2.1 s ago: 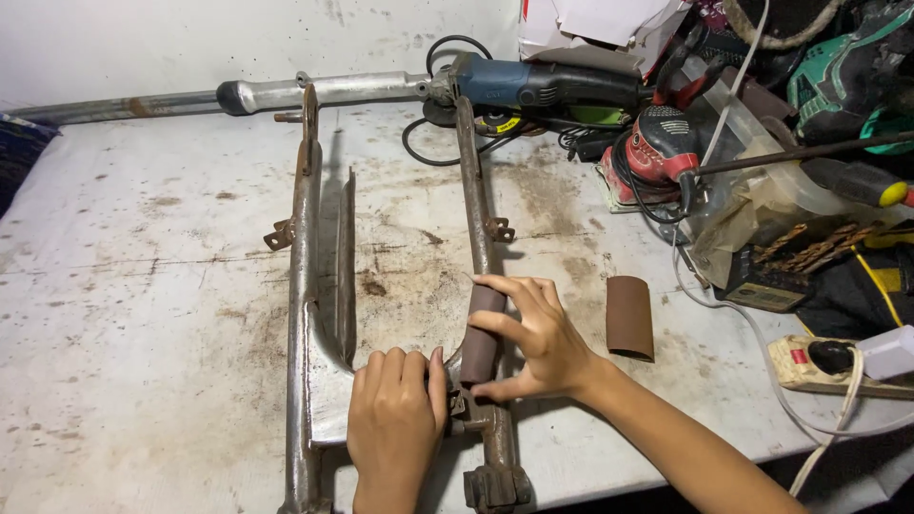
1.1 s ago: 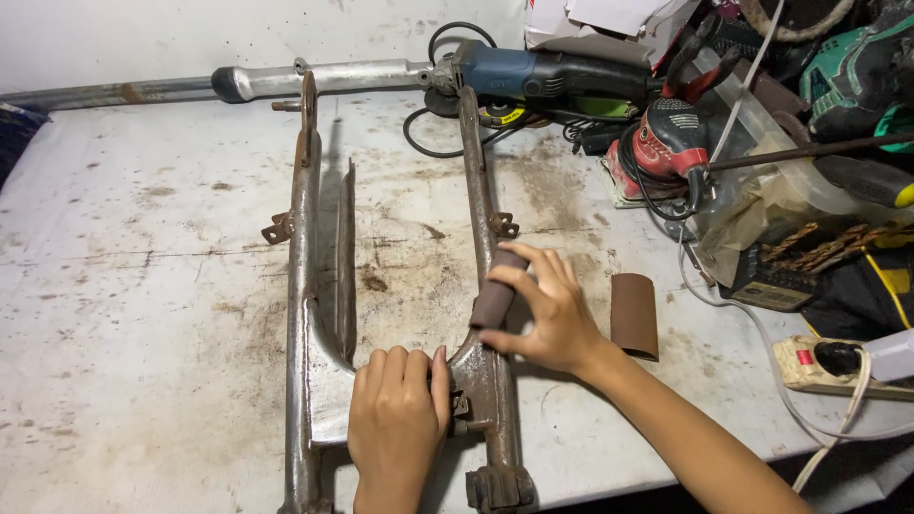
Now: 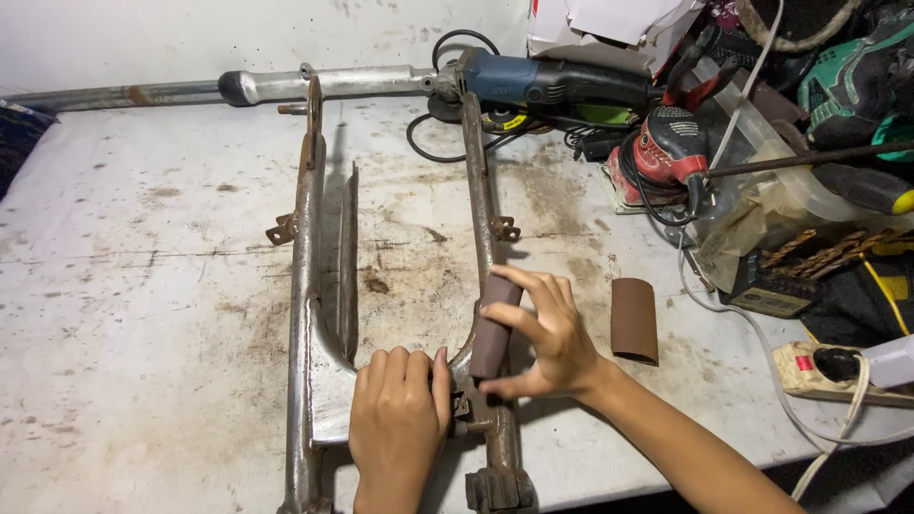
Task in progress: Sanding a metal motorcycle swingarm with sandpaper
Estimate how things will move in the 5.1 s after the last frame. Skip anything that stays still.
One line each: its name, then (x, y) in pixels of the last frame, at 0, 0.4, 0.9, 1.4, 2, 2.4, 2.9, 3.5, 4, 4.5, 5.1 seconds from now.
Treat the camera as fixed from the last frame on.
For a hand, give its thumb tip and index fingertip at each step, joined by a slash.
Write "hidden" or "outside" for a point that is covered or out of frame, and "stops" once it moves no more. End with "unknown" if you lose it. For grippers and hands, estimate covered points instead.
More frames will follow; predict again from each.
rolled purplish-brown sandpaper: (494, 327) (495, 315) (484, 323) (498, 295) (497, 324) (508, 297) (491, 334) (492, 307) (505, 285) (506, 293) (486, 357)
right hand: (480, 391)/(487, 310) (482, 372)/(491, 298) (468, 379)/(475, 307) (478, 345)/(490, 280) (481, 374)/(490, 300) (492, 354)/(501, 285) (477, 398)/(482, 319) (480, 366)/(484, 295) (486, 329)/(498, 272) (485, 341)/(501, 279) (480, 427)/(476, 343)

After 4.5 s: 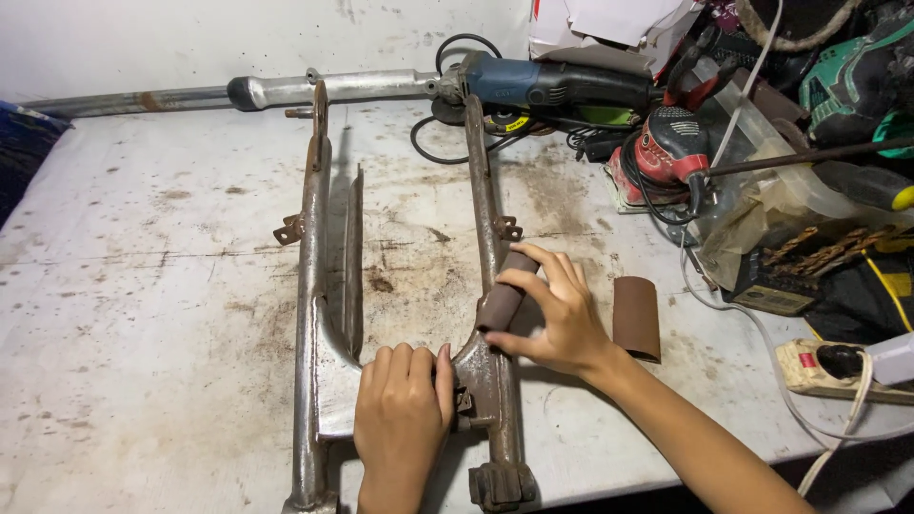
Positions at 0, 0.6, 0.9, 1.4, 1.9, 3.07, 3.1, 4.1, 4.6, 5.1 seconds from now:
rolled purplish-brown sandpaper: (507, 291) (488, 354) (513, 285) (505, 311) (489, 335) (509, 297) (501, 307) (512, 269) (500, 292) (501, 307)
left hand: (445, 351)/(429, 374) (444, 351)/(429, 375) (444, 351)/(429, 373) (443, 352)/(429, 371) (444, 352)/(429, 372) (444, 351)/(430, 371) (444, 351)/(429, 371) (447, 349)/(430, 374) (453, 354)/(437, 363) (483, 329)/(490, 299)
right hand: (487, 338)/(502, 278) (482, 423)/(478, 340) (493, 335)/(514, 273) (488, 371)/(502, 296) (477, 400)/(481, 320) (487, 350)/(504, 284) (484, 362)/(496, 293) (495, 307)/(510, 260) (482, 323)/(499, 273) (543, 295)/(522, 259)

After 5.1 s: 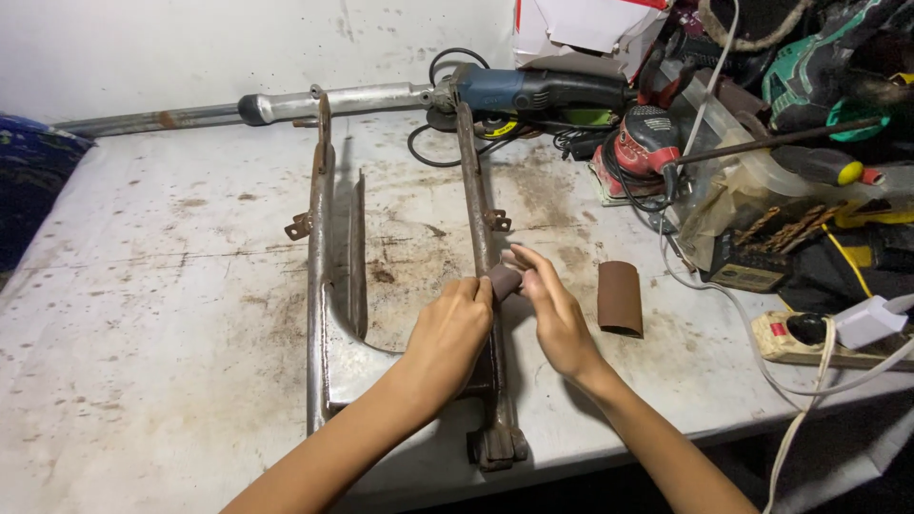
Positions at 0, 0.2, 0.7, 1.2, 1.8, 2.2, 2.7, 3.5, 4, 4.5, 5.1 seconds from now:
rolled purplish-brown sandpaper: (493, 287) (482, 286) (494, 317) (476, 288) (485, 293) (485, 293) (504, 326) (501, 313) stops
left hand: (478, 309)/(484, 282) (462, 301)/(472, 283) (481, 325)/(490, 308) (449, 291)/(466, 284) (476, 300)/(482, 301) (472, 299)/(476, 305) (490, 339)/(496, 331) (482, 329)/(504, 315) (481, 314)/(491, 312) (493, 313)/(501, 318) (486, 308)/(499, 311)
right hand: (528, 270)/(510, 243) (627, 230)/(574, 221) (612, 196)/(568, 203) (606, 203)/(560, 217) (595, 207)/(544, 226) (597, 207)/(543, 227) (589, 208)/(538, 233) (584, 213)/(530, 240) (580, 217)/(523, 244) stops

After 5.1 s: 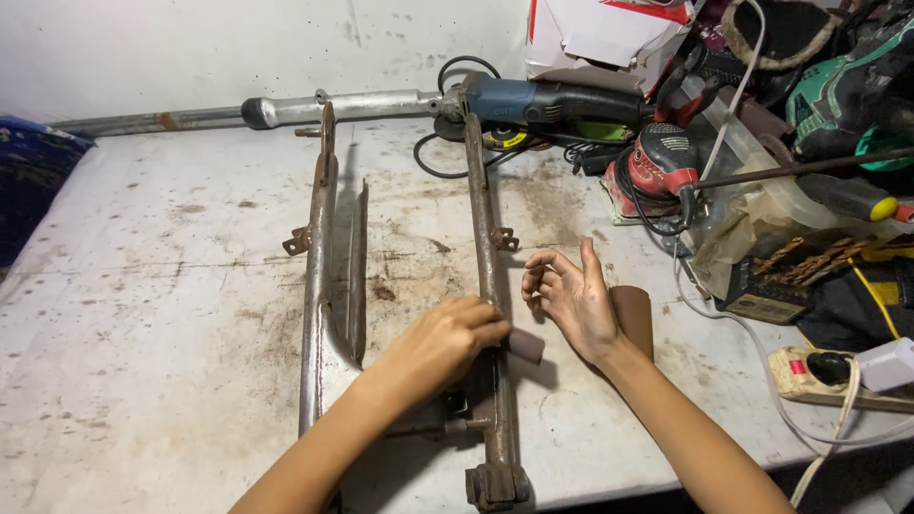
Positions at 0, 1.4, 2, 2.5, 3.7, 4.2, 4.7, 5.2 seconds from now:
rolled purplish-brown sandpaper: (504, 337) (482, 306) (481, 306) (478, 300) (497, 328) (500, 326) (464, 291) (510, 343)
left hand: (491, 334)/(505, 338) (470, 320)/(483, 297) (465, 322)/(480, 300) (459, 307)/(480, 291) (486, 343)/(518, 329) (488, 329)/(508, 319) (451, 301)/(469, 297) (500, 356)/(519, 349)
right hand: (593, 241)/(528, 265) (534, 280)/(522, 276) (529, 288)/(542, 261) (531, 276)/(534, 257) (560, 245)/(529, 263) (574, 237)/(530, 262) (574, 238)/(527, 264) (567, 242)/(521, 269)

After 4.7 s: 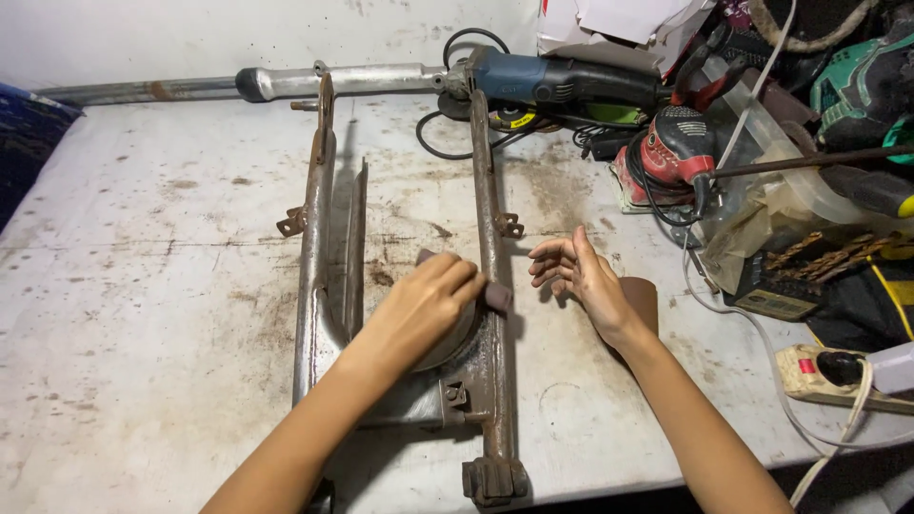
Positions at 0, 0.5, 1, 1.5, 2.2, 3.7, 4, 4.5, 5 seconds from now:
rolled purplish-brown sandpaper: (466, 280) (512, 335) (476, 283) (473, 283) (501, 309) (482, 279) (511, 311) (480, 283) (461, 278)
left hand: (452, 290)/(470, 286) (502, 348)/(522, 341) (464, 289)/(477, 283) (462, 301)/(476, 292) (488, 321)/(513, 299) (470, 295)/(484, 283) (497, 318)/(510, 309) (468, 295)/(479, 285) (446, 292)/(457, 281)
right hand: (582, 227)/(531, 253) (575, 231)/(525, 258) (573, 236)/(527, 260) (596, 225)/(542, 248) (612, 221)/(558, 244) (617, 222)/(558, 244) (611, 224)/(551, 248) (606, 227)/(546, 251) (598, 230)/(543, 253)

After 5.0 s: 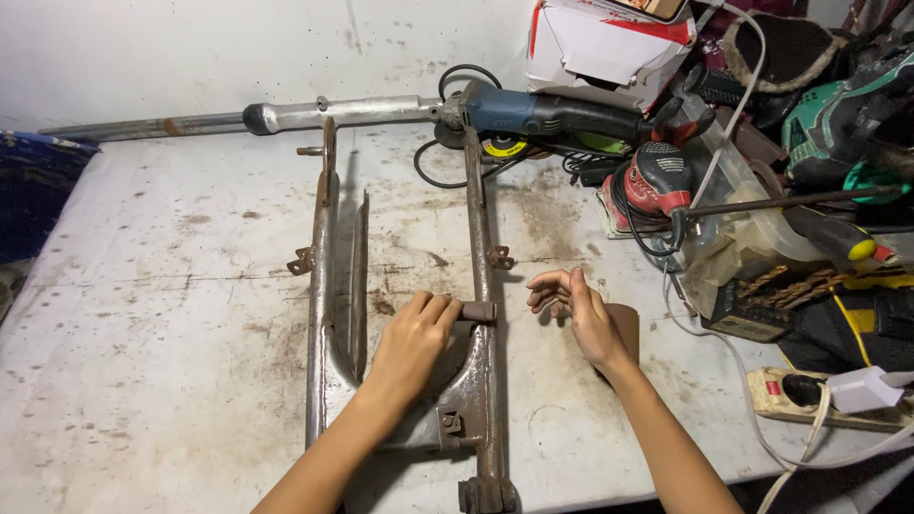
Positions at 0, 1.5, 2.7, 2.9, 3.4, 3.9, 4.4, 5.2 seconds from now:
rolled purplish-brown sandpaper: (457, 310) (500, 337) (507, 343) (484, 329) (498, 347) (491, 335) (474, 320) (472, 312)
left hand: (444, 323)/(454, 313) (489, 347)/(498, 339) (491, 355)/(501, 348) (470, 338)/(481, 332) (474, 351)/(490, 344) (477, 341)/(487, 335) (451, 333)/(467, 319) (454, 324)/(466, 317)
right hand: (581, 268)/(532, 286) (556, 275)/(516, 295) (550, 282)/(513, 301) (553, 280)/(514, 300) (548, 284)/(508, 306) (542, 287)/(504, 306) stops

